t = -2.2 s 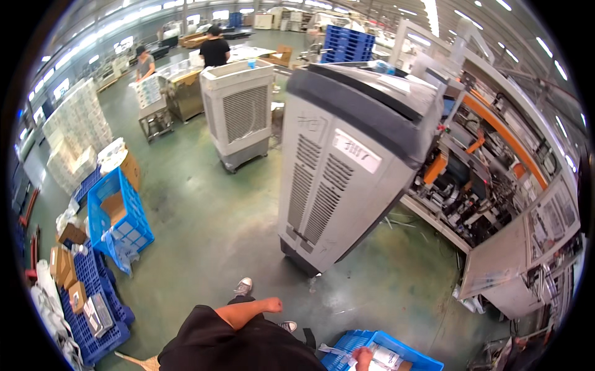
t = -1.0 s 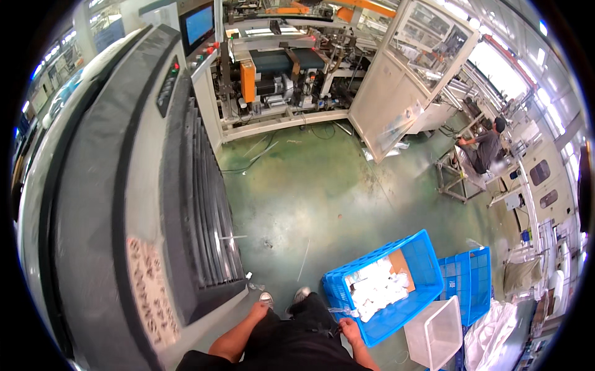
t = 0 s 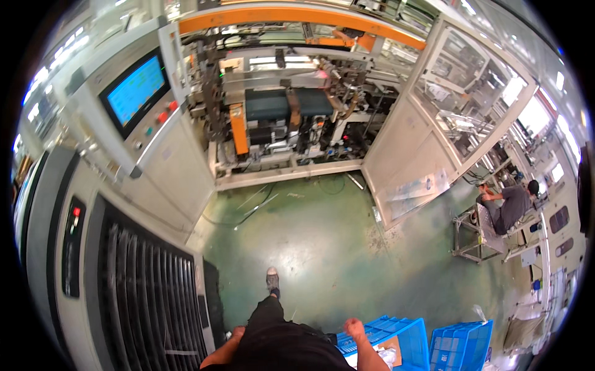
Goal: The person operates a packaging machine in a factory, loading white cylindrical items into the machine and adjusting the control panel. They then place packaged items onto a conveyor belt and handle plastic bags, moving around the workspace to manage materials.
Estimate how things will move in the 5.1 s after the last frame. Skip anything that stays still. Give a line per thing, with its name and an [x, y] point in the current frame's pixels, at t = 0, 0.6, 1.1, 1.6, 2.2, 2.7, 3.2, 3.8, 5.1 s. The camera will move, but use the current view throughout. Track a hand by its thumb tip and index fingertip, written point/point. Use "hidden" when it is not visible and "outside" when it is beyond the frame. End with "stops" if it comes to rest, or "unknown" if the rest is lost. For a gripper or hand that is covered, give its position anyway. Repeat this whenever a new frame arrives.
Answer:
left hand: [248, 327]/[248, 327] [274, 203]/[275, 207] [256, 284]/[258, 289] [284, 273]/[282, 277] [280, 259]/[276, 260] [277, 257]/[273, 262] [274, 257]/[269, 260] [276, 254]/[272, 257] [427, 239]/[423, 241]
right hand: [347, 320]/[346, 323] [341, 307]/[340, 310] [362, 242]/[360, 242] [358, 210]/[356, 211] [369, 247]/[369, 252] [351, 215]/[350, 218] [363, 249]/[362, 251] [355, 236]/[353, 234] [430, 296]/[428, 301]

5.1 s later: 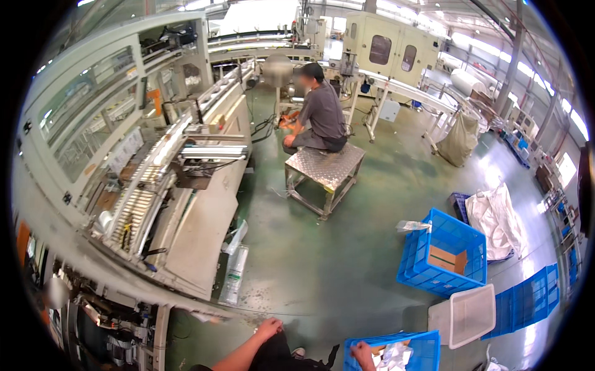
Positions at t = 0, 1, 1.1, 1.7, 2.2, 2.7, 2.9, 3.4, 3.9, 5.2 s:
left hand: [280, 322]/[281, 325] [355, 186]/[353, 190] [356, 184]/[355, 188] [371, 134]/[371, 136] [349, 115]/[350, 116] [319, 111]/[321, 112] [313, 114]/[313, 115] [296, 121]/[297, 122] [269, 131]/[269, 133] [280, 139]/[280, 141]
right hand: [352, 346]/[356, 350] [425, 221]/[426, 222] [427, 207]/[427, 209] [421, 169]/[422, 171] [387, 112]/[389, 114] [337, 96]/[338, 98] [319, 96]/[319, 98] [288, 98]/[288, 100] [263, 118]/[264, 119] [269, 125]/[267, 123]

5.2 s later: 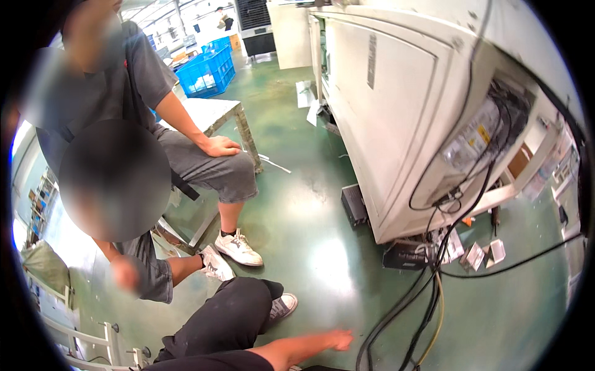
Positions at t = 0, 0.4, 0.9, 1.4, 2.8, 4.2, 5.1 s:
left hand: [346, 348]/[345, 344] [317, 315]/[313, 315] [269, 264]/[267, 270] [279, 96]/[280, 104] [208, 66]/[208, 69] [265, 36]/[264, 38] [286, 29]/[286, 31]
right hand: outside [350, 301]/[354, 302] [290, 200]/[295, 213] [284, 48]/[289, 56] outside [278, 2]/[280, 5] [303, 3]/[304, 5]

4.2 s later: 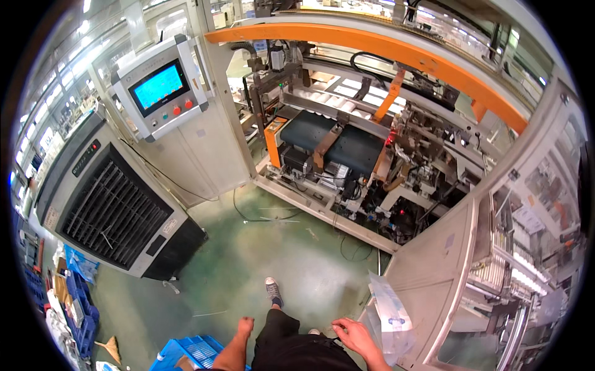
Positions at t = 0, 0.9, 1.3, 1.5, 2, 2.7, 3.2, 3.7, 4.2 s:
left hand: [251, 319]/[251, 321] [256, 268]/[257, 270] [245, 278]/[244, 280] [239, 271]/[236, 272] [210, 238]/[212, 240] [200, 261]/[202, 263] [182, 229]/[184, 231] [191, 239]/[191, 241] [191, 229]/[192, 230]
right hand: [334, 327]/[333, 323] [330, 242]/[332, 241] [313, 232]/[314, 231] [294, 230]/[297, 230] [215, 175]/[215, 155] [173, 106]/[179, 86] [173, 100]/[182, 80] [173, 101]/[178, 81] [174, 96]/[178, 77]

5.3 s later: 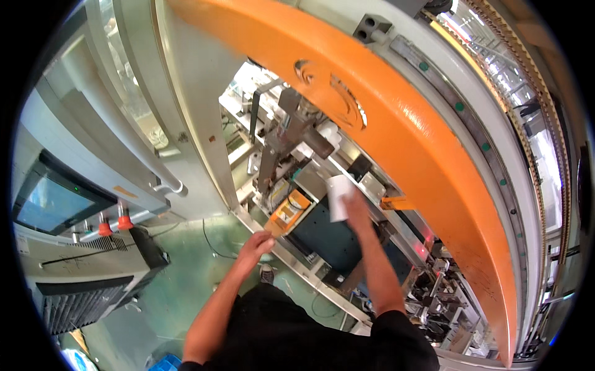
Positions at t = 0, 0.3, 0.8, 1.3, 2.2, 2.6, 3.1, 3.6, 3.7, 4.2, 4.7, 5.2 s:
white paper roll: [338, 198] [269, 256] [229, 269] [224, 274] [221, 341] hidden hidden hidden hidden hidden hidden hidden
white paper roll: hidden hidden hidden hidden hidden hidden hidden hidden hidden [371, 172] [322, 255] [327, 243]
white paper roll: hidden hidden hidden hidden hidden hidden hidden hidden hidden [322, 156] [326, 152] [347, 212]
left hand: [267, 241]/[268, 234] [275, 245]/[277, 241] [232, 258]/[236, 258] [225, 263]/[229, 261] [201, 331]/[207, 320] outside [231, 338]/[234, 338] [304, 263]/[301, 261] [319, 256]/[316, 254] [339, 246]/[335, 241] [329, 254]/[329, 249] [320, 248]/[332, 233]
right hand: [338, 201]/[346, 191] [327, 172]/[328, 170] [318, 116]/[319, 123] [343, 132]/[337, 138] [212, 319]/[213, 317] outside [360, 172]/[358, 160] [365, 166]/[358, 158] [364, 169]/[356, 159] [369, 189]/[373, 174] [345, 146]/[332, 132] [358, 220]/[360, 202]

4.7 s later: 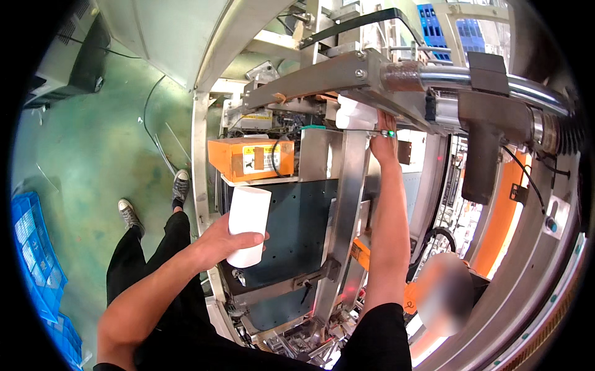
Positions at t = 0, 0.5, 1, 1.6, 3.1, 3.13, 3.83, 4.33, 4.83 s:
white paper roll: [247, 225] [272, 220] [221, 230] [209, 225] hidden hidden hidden hidden hidden
white paper roll: [357, 117] [333, 206] [258, 233] [241, 226] hidden hidden hidden hidden hidden
left hand: [261, 236]/[261, 223] [263, 225]/[286, 210] [203, 242]/[248, 222] [197, 229]/[231, 223] unknown
right hand: [375, 134]/[381, 109] [331, 225]/[347, 205] [372, 132]/[376, 106] [371, 123]/[373, 100] unknown

